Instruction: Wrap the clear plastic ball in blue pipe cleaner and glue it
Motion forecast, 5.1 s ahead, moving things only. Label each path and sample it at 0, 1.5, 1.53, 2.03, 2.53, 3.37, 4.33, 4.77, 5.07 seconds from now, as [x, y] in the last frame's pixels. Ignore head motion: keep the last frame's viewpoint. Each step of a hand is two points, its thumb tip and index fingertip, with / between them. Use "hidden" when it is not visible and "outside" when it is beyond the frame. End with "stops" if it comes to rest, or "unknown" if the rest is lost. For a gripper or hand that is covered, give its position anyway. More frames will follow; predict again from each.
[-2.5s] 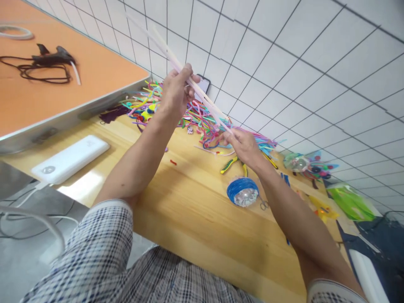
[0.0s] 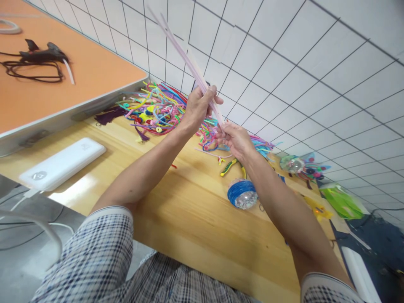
bundle of pale pink pipe cleaners: [196, 75] [198, 83] [198, 83] [200, 89] [203, 83] [243, 107] [227, 123] [229, 121] [225, 124]
left hand: [219, 77]/[213, 96] [221, 90]/[215, 100] [221, 90]/[215, 100] [216, 85]/[213, 100] [226, 104]/[224, 108] [229, 138]/[229, 141] [209, 160]/[208, 160] [217, 161]/[212, 159] [210, 164]/[208, 163]
right hand: [218, 125]/[219, 126] [219, 122]/[223, 127] [220, 123]/[223, 127] [225, 127]/[231, 125] [229, 121]/[228, 120] [221, 110]/[223, 119] [213, 138]/[215, 142] stops

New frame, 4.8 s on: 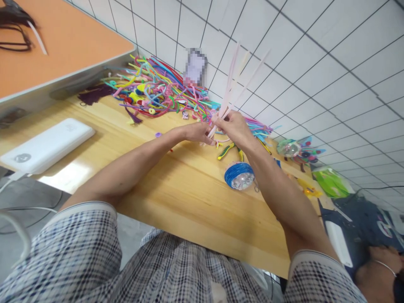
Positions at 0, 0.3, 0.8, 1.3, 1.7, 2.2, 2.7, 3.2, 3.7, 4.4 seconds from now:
bundle of pale pink pipe cleaners: [227, 101] [223, 105] [231, 105] [224, 109] [227, 108] [252, 110] [280, 110] [277, 114] [271, 114] [275, 113]
left hand: [215, 145]/[209, 143] [208, 148]/[205, 147] [208, 151]/[207, 148] [210, 152]/[212, 147] [208, 149]/[208, 148] [225, 112]/[220, 132] [229, 123]/[222, 122] [226, 120]/[219, 122] [217, 112]/[210, 115] [231, 121]/[220, 129]
right hand: [209, 118]/[214, 121] [210, 119]/[212, 123] [215, 123]/[214, 126] [210, 129]/[209, 131] [211, 130]/[210, 131] [227, 109]/[233, 116] [253, 108]/[253, 116] [252, 110]/[252, 116] [245, 107]/[243, 115] [250, 109]/[248, 115]

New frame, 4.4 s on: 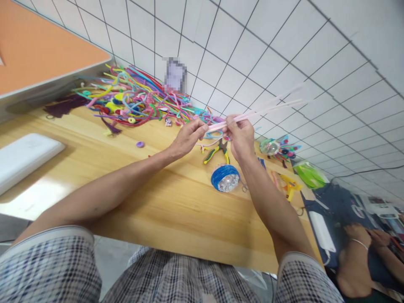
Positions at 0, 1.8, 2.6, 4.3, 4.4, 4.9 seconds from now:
bundle of pale pink pipe cleaners: [249, 116] [239, 113] [210, 117] [237, 162] [236, 165] [238, 173]
left hand: [211, 126]/[202, 134] [208, 146]/[203, 145] [193, 156]/[193, 154] [243, 110]/[234, 121] [248, 111]/[236, 123] [290, 140]/[252, 147]
right hand: [226, 114]/[226, 119] [205, 127]/[210, 128] [193, 143]/[194, 144] [246, 197]/[235, 190] [242, 206]/[233, 199] [229, 224]/[230, 197]

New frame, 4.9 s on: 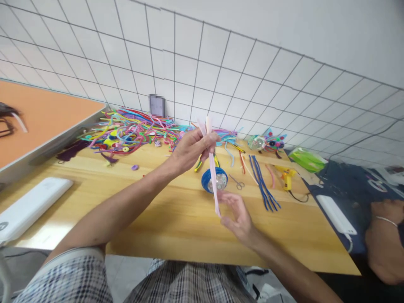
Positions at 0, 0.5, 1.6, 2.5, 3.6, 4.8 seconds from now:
bundle of pale pink pipe cleaners: [213, 168] [239, 158] [234, 177] [242, 169] [259, 167] [275, 184]
left hand: [229, 130]/[215, 143] [268, 147]/[259, 160] [277, 157]/[259, 165] [274, 148]/[260, 160] [282, 163]/[281, 176] [275, 196]/[262, 202]
right hand: [220, 218]/[219, 193] [212, 199]/[212, 198] [214, 204]/[212, 204] [222, 201]/[221, 197] [221, 200]/[224, 205] [277, 186]/[281, 157]

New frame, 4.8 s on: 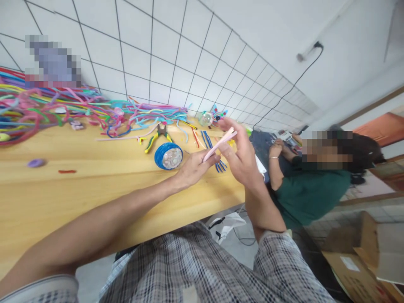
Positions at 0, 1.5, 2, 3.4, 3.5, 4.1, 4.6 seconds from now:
bundle of pale pink pipe cleaners: [219, 145] [220, 154] [220, 154] [224, 147] [223, 147] [217, 155] [214, 157]
left hand: [221, 155]/[213, 165] [213, 170]/[204, 179] [213, 171]/[207, 180] [210, 170]/[204, 184] [210, 170]/[204, 185] [215, 163]/[209, 177] [218, 161]/[209, 177]
right hand: [220, 143]/[221, 120] [237, 117]/[219, 126] [231, 120]/[217, 126] [211, 129]/[213, 157] [214, 128]/[214, 157] [227, 117]/[232, 137] [222, 124]/[227, 140]

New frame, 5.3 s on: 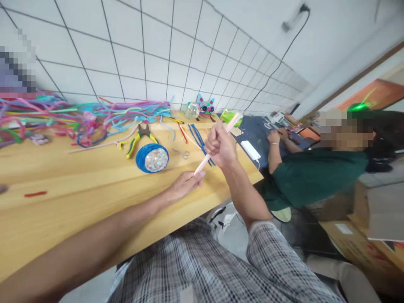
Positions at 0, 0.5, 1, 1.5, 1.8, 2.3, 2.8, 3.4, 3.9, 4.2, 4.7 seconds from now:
bundle of pale pink pipe cleaners: [216, 145] [215, 143] [205, 154] [206, 159] [206, 163] [209, 167] [194, 147] [191, 162] stops
left hand: [207, 171]/[199, 187] [203, 165]/[201, 178] [201, 156]/[199, 170] [201, 162]/[199, 172] [201, 166]/[198, 174] [199, 161]/[198, 170] [195, 139]/[187, 137] [184, 131]/[180, 140] [184, 133]/[173, 139] [185, 132]/[175, 139] [186, 132]/[180, 142]
right hand: [215, 109]/[216, 138] [211, 112]/[209, 140] [209, 111]/[211, 129] [198, 158]/[200, 165] [203, 159]/[205, 171] [196, 168]/[185, 156] [191, 141]/[192, 156] [180, 139]/[181, 144] [179, 140]/[182, 146] [179, 138]/[185, 143] [180, 138]/[187, 142]

